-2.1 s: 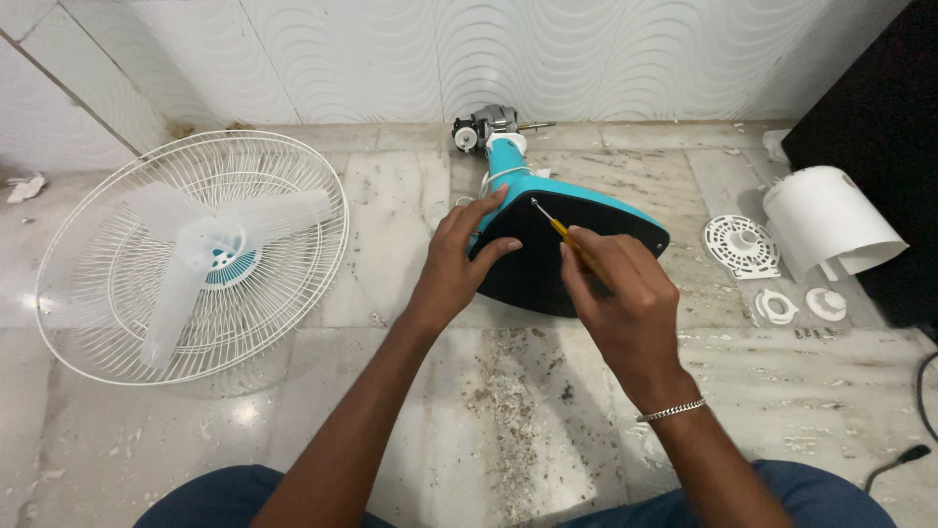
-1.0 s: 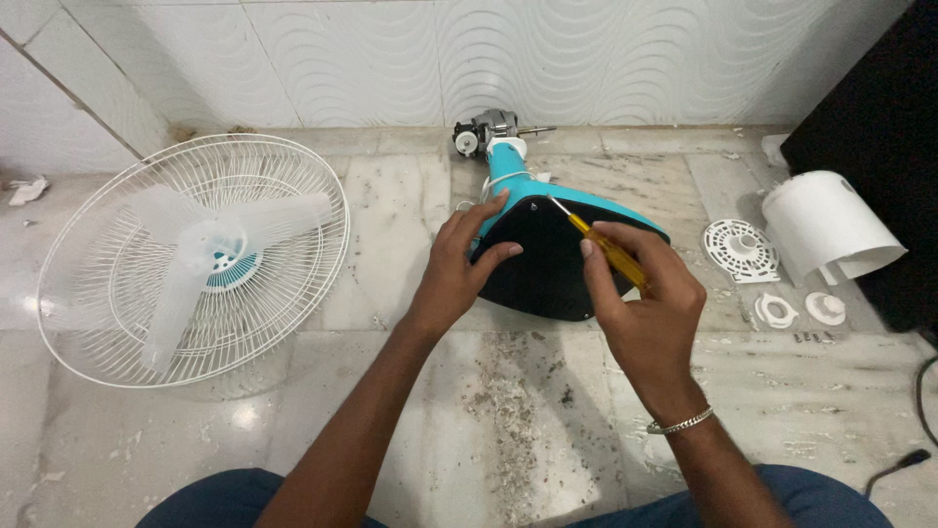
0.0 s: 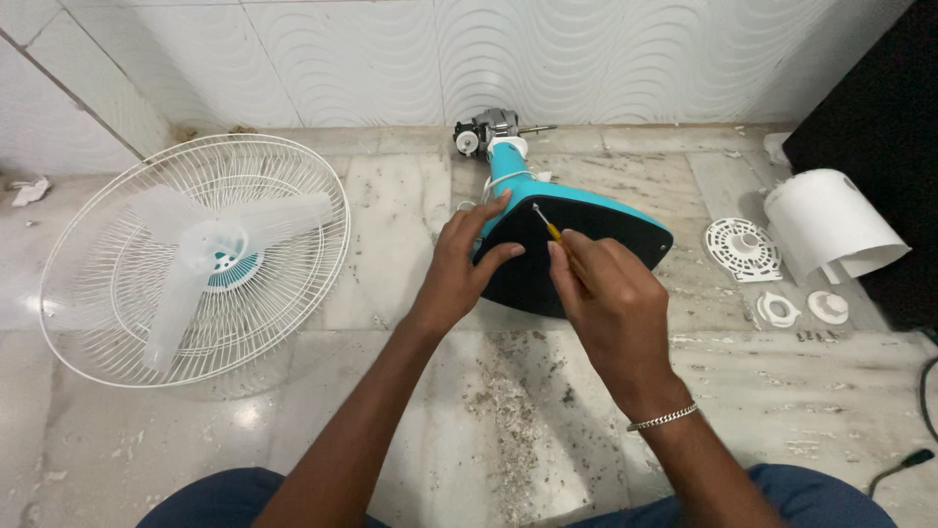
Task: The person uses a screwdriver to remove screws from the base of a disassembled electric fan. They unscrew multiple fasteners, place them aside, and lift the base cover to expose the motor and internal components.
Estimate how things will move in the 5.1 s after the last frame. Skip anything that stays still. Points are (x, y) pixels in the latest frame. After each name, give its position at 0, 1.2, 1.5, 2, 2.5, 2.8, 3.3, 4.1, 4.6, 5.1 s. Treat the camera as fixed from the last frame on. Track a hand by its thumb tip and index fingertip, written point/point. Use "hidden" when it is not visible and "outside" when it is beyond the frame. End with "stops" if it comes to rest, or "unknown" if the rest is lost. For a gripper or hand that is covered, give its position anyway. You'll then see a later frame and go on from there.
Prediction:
yellow-handled screwdriver: (563, 245) (577, 256) (575, 253) (573, 242) (615, 241) (586, 247) (575, 250) (576, 247) (599, 243) (572, 256)
right hand: (552, 252)/(563, 234) (568, 264)/(576, 243) (567, 260)/(573, 240) (582, 242)/(572, 250) (609, 237)/(604, 232) (577, 253)/(583, 233) (566, 260)/(571, 239) (584, 244)/(580, 259) (590, 246)/(593, 224) (565, 266)/(566, 238)

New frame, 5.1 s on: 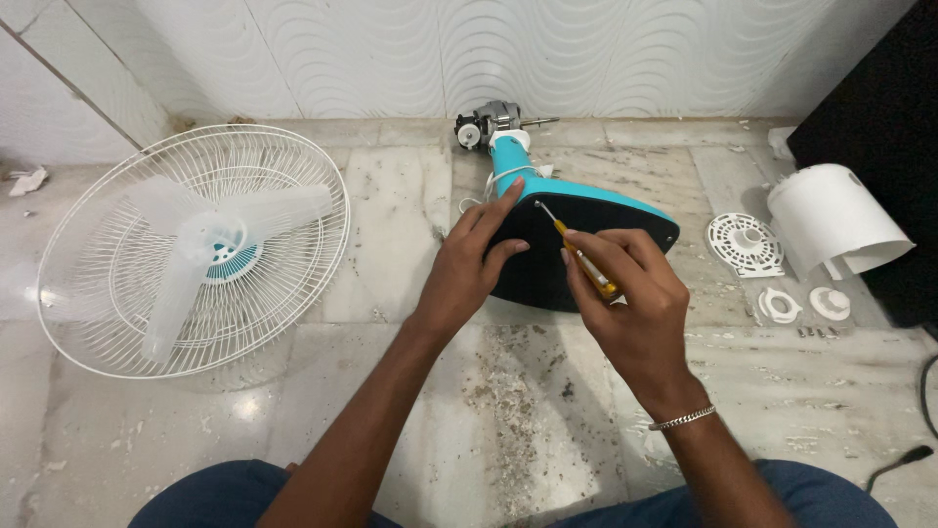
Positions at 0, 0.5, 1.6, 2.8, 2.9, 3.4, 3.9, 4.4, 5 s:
yellow-handled screwdriver: (576, 251) (578, 253) (600, 243) (564, 244) (565, 245) (579, 236) (616, 233) (587, 244) (570, 236)
right hand: (568, 261)/(570, 232) (565, 258)/(567, 230) (589, 247)/(596, 222) (561, 259)/(571, 240) (558, 258)/(572, 246) (595, 234)/(580, 247) (605, 241)/(613, 221) (579, 252)/(587, 229) (565, 255)/(571, 229)

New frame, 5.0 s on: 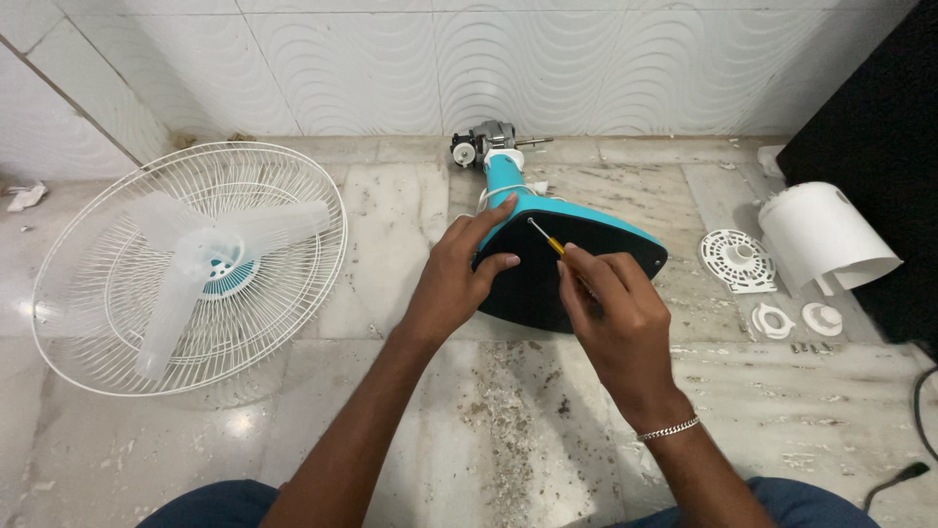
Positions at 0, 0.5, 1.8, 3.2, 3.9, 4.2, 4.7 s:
yellow-handled screwdriver: (564, 255) (563, 264) (572, 265) (587, 255) (579, 262) (577, 265) (571, 264)
right hand: (560, 274)/(564, 249) (554, 262)/(565, 257) (567, 274)/(575, 253) (603, 255)/(595, 268) (576, 269)/(583, 248) (571, 273)/(576, 251) (563, 275)/(571, 251)

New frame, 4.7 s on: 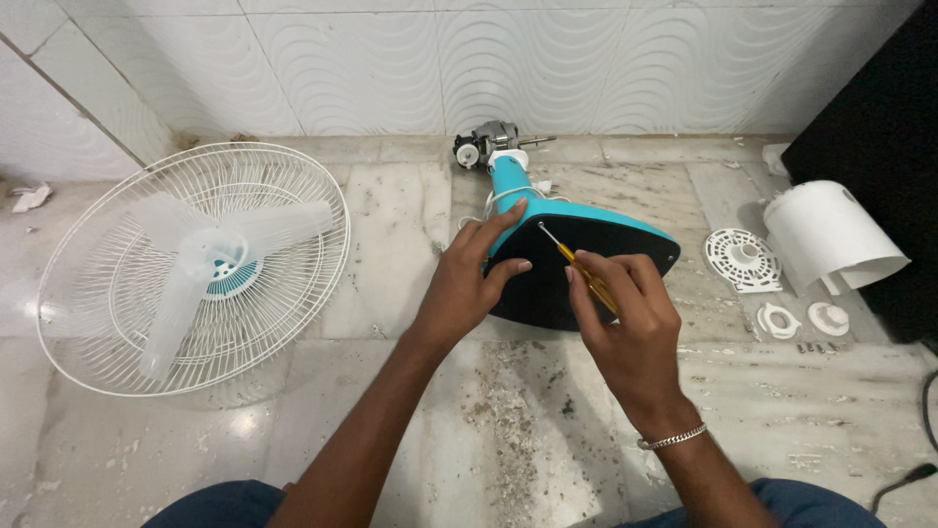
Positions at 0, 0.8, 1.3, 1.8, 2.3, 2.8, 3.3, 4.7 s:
yellow-handled screwdriver: (577, 265) (582, 261) (601, 267) (583, 268) (571, 264) (577, 264) (608, 264) (569, 268)
right hand: (569, 276)/(577, 253) (604, 260)/(585, 271) (590, 268)/(594, 252) (577, 274)/(582, 256) (563, 277)/(576, 260) (596, 258)/(571, 268) (603, 260)/(606, 244) (561, 279)/(572, 267)

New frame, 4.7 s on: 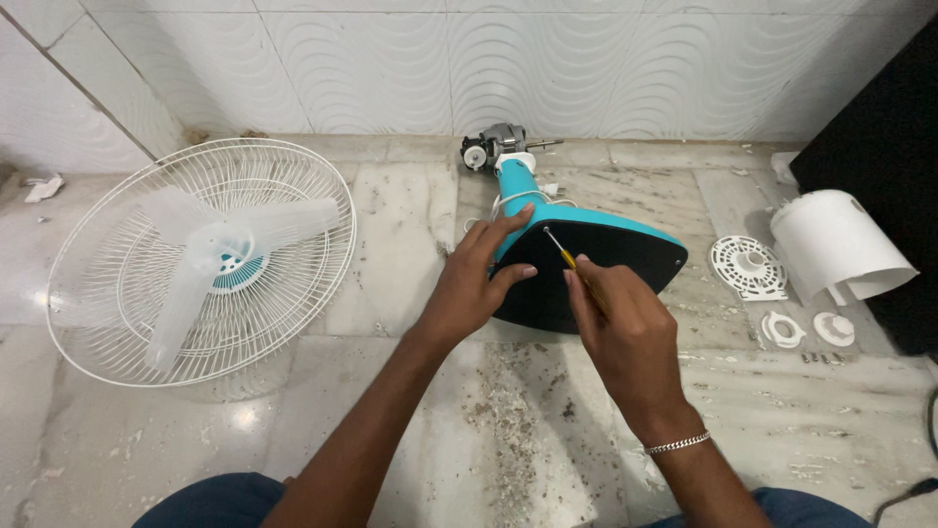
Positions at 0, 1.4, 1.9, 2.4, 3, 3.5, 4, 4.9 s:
yellow-handled screwdriver: (576, 268) (725, 253) (705, 307) (701, 320) (703, 323) stops
turquoise fan stand with black base plate: (566, 267) (575, 265) (579, 264) (580, 265) (569, 271) (562, 270) (550, 254) (565, 259)
left hand: (532, 273)/(528, 206) (535, 276)/(527, 208) (532, 276)/(524, 210) (534, 276)/(526, 209) (516, 306)/(499, 237) (502, 342)/(478, 297) (500, 242)/(486, 213) (531, 265)/(510, 202)
right hand: (567, 279)/(579, 268) (729, 258)/(726, 246) (704, 318)/(716, 315) (700, 303)/(720, 304) (663, 265)/(693, 237) (614, 283)/(646, 225) (604, 296)/(632, 279) (635, 293)/(655, 258)

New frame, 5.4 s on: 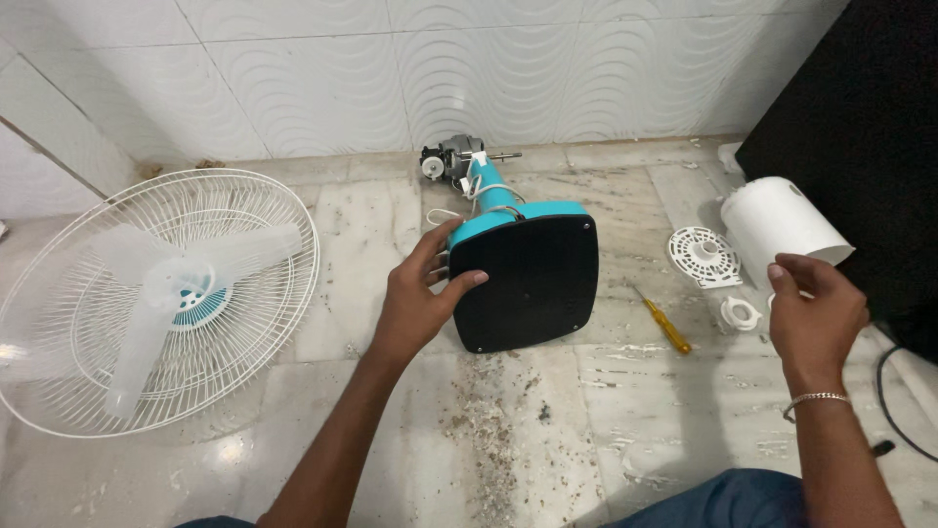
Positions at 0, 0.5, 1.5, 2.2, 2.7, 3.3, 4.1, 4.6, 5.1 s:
small silver screw: hidden hidden (634, 243) (512, 249) (478, 258) stops
left hand: (485, 277)/(459, 218) (479, 275)/(459, 212) (489, 282)/(465, 211) (484, 280)/(466, 223) (483, 278)/(469, 222) (476, 282)/(468, 225) (489, 285)/(472, 225) (494, 289)/(474, 227) (498, 292)/(476, 224)
right hand: (773, 269)/(780, 257) (719, 322)/(723, 316) (630, 247)/(636, 245) (511, 261)/(518, 243) (482, 266)/(481, 254) (468, 269)/(472, 255) (498, 257)/(506, 259) (654, 256)/(664, 260) (653, 313)/(668, 300)

